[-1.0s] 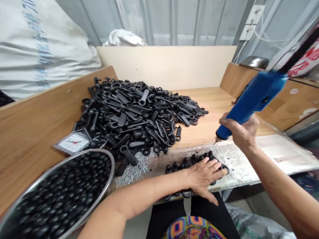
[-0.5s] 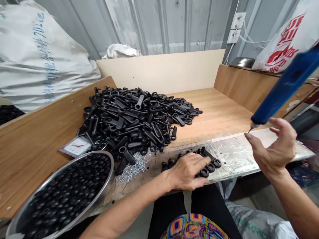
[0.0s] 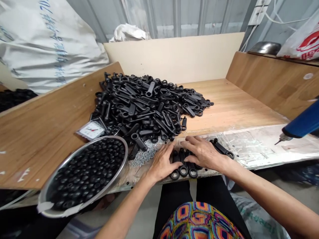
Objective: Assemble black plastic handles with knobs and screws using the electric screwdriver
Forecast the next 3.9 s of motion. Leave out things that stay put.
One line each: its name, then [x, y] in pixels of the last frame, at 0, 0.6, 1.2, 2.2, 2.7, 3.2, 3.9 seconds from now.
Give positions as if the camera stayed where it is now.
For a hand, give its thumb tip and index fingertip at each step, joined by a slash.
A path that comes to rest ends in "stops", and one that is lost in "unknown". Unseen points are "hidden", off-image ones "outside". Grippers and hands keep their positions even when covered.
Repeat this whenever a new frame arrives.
bunch of black plastic handles: [183, 165] [184, 169] [183, 226] [194, 230] [185, 217] [183, 220] outside
left hand: [180, 162]/[177, 143] [161, 194]/[164, 187] [165, 235]/[174, 227] outside/[198, 224] [187, 227]/[191, 211] [183, 228]/[188, 211] [283, 238]/[292, 237]
right hand: [188, 157]/[182, 146] [172, 158]/[170, 153] [166, 211]/[167, 208] [205, 201]/[200, 195] [190, 220]/[189, 181] [187, 217]/[184, 186] outside

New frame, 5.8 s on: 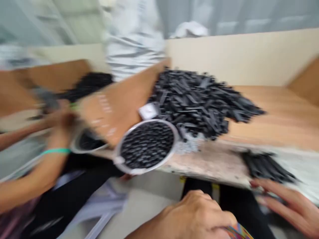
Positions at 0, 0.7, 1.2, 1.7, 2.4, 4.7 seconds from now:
left hand: outside/[237, 230] [313, 217]/outside [290, 209]/[303, 187] [287, 200]/[294, 186] [274, 197]/[293, 188] [282, 207]/[303, 199]

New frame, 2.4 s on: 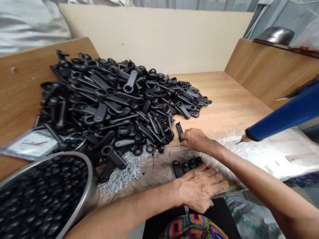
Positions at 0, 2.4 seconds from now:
left hand: [215, 205]/[228, 185] [222, 211]/[236, 192]
right hand: [183, 142]/[184, 142] [141, 168]/[142, 174]

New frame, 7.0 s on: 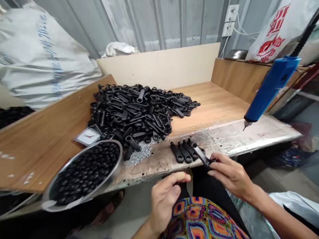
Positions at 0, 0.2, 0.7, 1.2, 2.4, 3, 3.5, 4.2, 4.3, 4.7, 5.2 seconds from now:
single black plastic handle: [202, 157] [172, 186] [163, 203] [170, 192] [168, 188] [161, 169] [164, 161] [172, 155] stops
right hand: [212, 170]/[208, 168] [191, 201]/[184, 204] [179, 198]/[170, 193] [188, 194]/[181, 188] [173, 192]/[166, 187] [163, 165]/[163, 164] [165, 146]/[167, 146] [203, 149]/[200, 149] [202, 146]/[200, 147] [158, 150]/[157, 154] [146, 151]/[148, 155]

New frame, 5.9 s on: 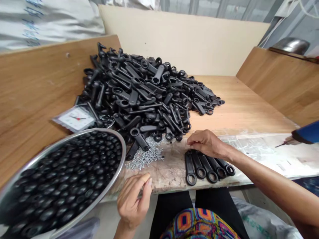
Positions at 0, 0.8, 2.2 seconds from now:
left hand: [148, 183]/[151, 178] [151, 183]/[154, 176] [238, 198]/[244, 171]

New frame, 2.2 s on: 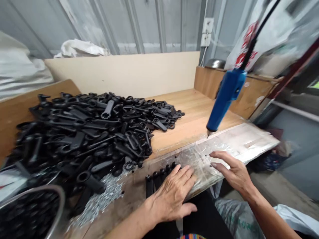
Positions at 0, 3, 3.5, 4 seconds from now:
blue electric screwdriver: [225, 100] [145, 148] [163, 126] [220, 102]
right hand: [215, 163]/[212, 157] [137, 169]/[135, 148] [148, 153]/[146, 148] [217, 134]/[237, 112]

